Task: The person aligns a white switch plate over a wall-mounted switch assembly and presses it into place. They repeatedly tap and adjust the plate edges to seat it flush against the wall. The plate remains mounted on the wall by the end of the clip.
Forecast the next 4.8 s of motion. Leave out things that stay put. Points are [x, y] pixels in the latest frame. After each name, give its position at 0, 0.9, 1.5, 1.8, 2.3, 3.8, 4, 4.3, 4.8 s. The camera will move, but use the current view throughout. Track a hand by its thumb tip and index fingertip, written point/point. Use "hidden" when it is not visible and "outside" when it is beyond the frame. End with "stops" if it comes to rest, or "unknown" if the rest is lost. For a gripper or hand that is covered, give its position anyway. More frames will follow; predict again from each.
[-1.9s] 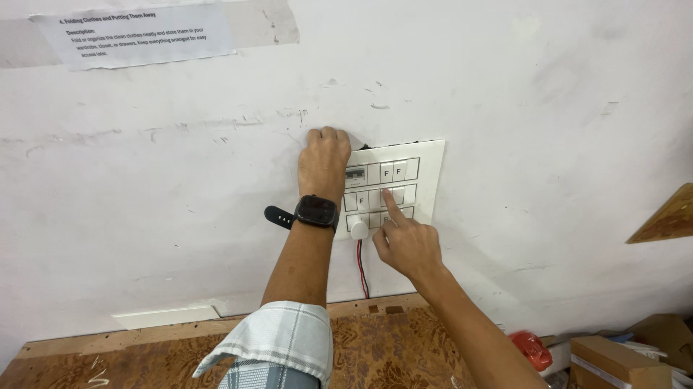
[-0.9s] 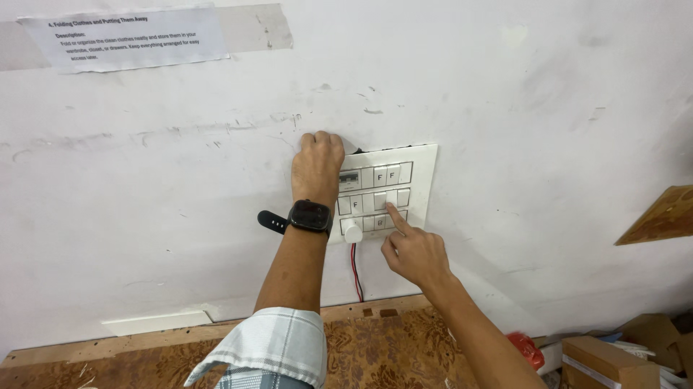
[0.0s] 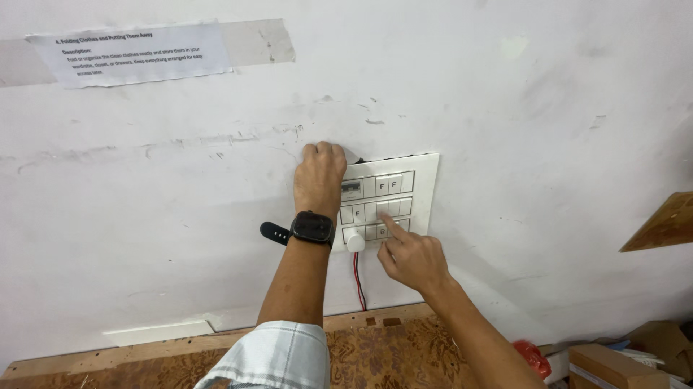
right hand: [387, 242]/[397, 254] [371, 250]/[379, 257] [379, 254]/[388, 262] [385, 237]/[391, 249] [394, 249]/[405, 263] [394, 250]/[402, 255] [389, 249]/[401, 262] [379, 243]/[390, 252] [387, 250]/[400, 263]

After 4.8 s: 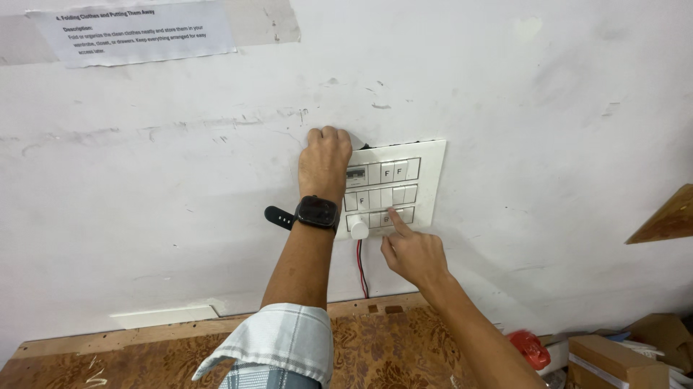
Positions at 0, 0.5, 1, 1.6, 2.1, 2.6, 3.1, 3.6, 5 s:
right hand: [389, 239]/[402, 252] [399, 256]/[410, 260] [398, 240]/[408, 246] [396, 236]/[405, 245] [397, 243]/[407, 252] [401, 245]/[413, 258] [383, 246]/[394, 254] [366, 252]/[380, 257] [380, 246]/[391, 256]

